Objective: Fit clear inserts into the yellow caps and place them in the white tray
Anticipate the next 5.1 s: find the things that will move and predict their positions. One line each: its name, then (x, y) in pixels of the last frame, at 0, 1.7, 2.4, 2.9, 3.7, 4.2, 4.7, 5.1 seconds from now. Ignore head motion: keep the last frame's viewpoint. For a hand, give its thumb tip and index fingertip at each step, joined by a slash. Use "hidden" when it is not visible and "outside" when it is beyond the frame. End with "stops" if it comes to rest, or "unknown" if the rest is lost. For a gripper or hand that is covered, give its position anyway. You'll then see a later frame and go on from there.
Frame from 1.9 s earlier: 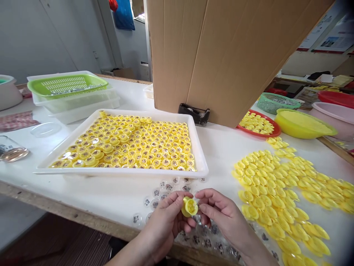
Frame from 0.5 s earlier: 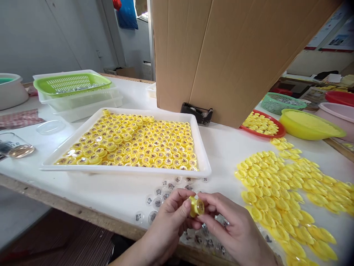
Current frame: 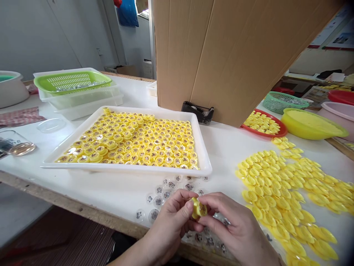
yellow plastic cap: (198, 209) (186, 200) (111, 147) (107, 144) hidden hidden hidden hidden
clear printed insert: (202, 210) (187, 198) hidden hidden hidden hidden hidden hidden
yellow plastic cap: hidden hidden hidden hidden hidden hidden (249, 208) (231, 212)
clear printed insert: hidden hidden hidden hidden hidden (283, 228) (275, 225) (238, 213)
left hand: (194, 202)/(198, 201) (192, 208)/(190, 200) (113, 150)/(108, 150) (109, 147)/(111, 146) (189, 201)/(194, 201) (251, 219)/(252, 207) (248, 216)/(252, 208) (232, 225)/(232, 210)

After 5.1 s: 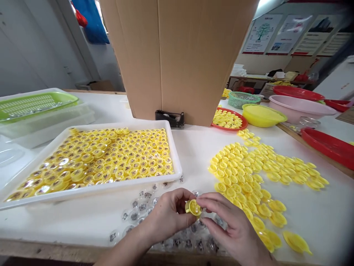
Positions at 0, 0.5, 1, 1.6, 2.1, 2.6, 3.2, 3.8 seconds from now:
yellow plastic cap: (194, 208) (181, 208) (180, 209) (179, 209) (180, 208) (181, 211) (172, 208) (172, 210)
clear printed insert: (197, 207) (184, 208) (184, 206) (183, 208) (184, 209) (185, 212) (173, 205) (172, 206)
left hand: (195, 219)/(196, 206) (186, 219)/(184, 205) (176, 210)/(180, 205) (176, 210)/(180, 199) (177, 213)/(181, 198) (177, 215)/(182, 201) (176, 219)/(178, 197) (175, 220)/(178, 199)
right hand: (207, 217)/(196, 204) (189, 213)/(181, 200) (185, 212)/(184, 201) (187, 214)/(179, 203) (187, 215)/(181, 203) (189, 220)/(181, 209) (183, 215)/(178, 209) (179, 218)/(173, 206)

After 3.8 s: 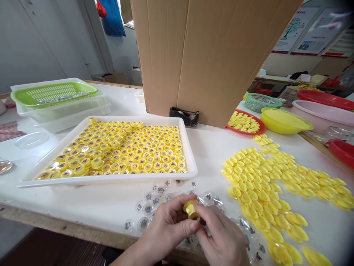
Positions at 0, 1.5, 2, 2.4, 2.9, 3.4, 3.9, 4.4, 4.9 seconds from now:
yellow plastic cap: (192, 209) (109, 147) (109, 146) hidden hidden hidden hidden hidden hidden
yellow plastic cap: hidden hidden hidden hidden (236, 192) (227, 194) (186, 203) (182, 202) (188, 200)
left hand: (197, 220)/(198, 199) (113, 148)/(109, 148) (111, 149)/(108, 146) (112, 149)/(109, 148) (172, 207)/(176, 204) (192, 211)/(192, 209) (185, 197)/(187, 197) (180, 199)/(179, 195) (186, 201)/(184, 191)

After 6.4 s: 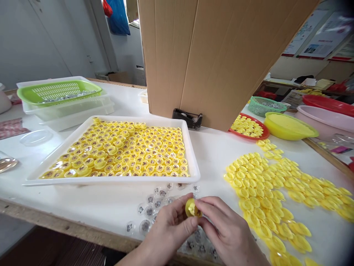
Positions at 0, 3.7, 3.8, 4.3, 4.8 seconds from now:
yellow plastic cap: hidden hidden hidden (260, 221) (244, 217)
left hand: (199, 217)/(199, 198) (101, 163)/(99, 166) (124, 174)/(121, 174) (189, 228)/(190, 236) (198, 224)/(198, 228)
right hand: (207, 216)/(192, 205) (218, 204)/(217, 199) (235, 204)/(233, 203) (262, 223)/(259, 219) (250, 222)/(247, 217)

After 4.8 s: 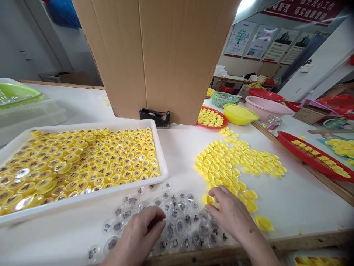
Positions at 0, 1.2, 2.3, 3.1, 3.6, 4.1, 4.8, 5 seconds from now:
yellow plastic cap: (209, 199) (155, 206) (146, 210) (155, 219) (157, 222) (156, 218) stops
clear printed insert: hidden hidden (173, 214) (158, 217) (159, 222) (160, 218) (161, 214) (159, 218)
left hand: (165, 222)/(166, 225) (156, 201)/(157, 196) (143, 205)/(148, 198) (151, 208)/(161, 207) (153, 211)/(162, 210) (153, 214)/(158, 205) stops
right hand: (213, 202)/(210, 199) (191, 214)/(186, 218) (178, 217)/(172, 212) (164, 224)/(152, 212) (169, 223)/(152, 217) (166, 222)/(156, 216) (163, 221)/(155, 212) (164, 222)/(152, 216)

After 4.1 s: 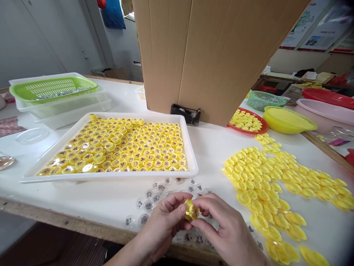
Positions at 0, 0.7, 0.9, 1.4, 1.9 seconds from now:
right hand: (200, 217)/(192, 208) (196, 215)/(190, 204) (198, 216)/(187, 207) (199, 213)/(188, 201) (201, 215)/(187, 203)

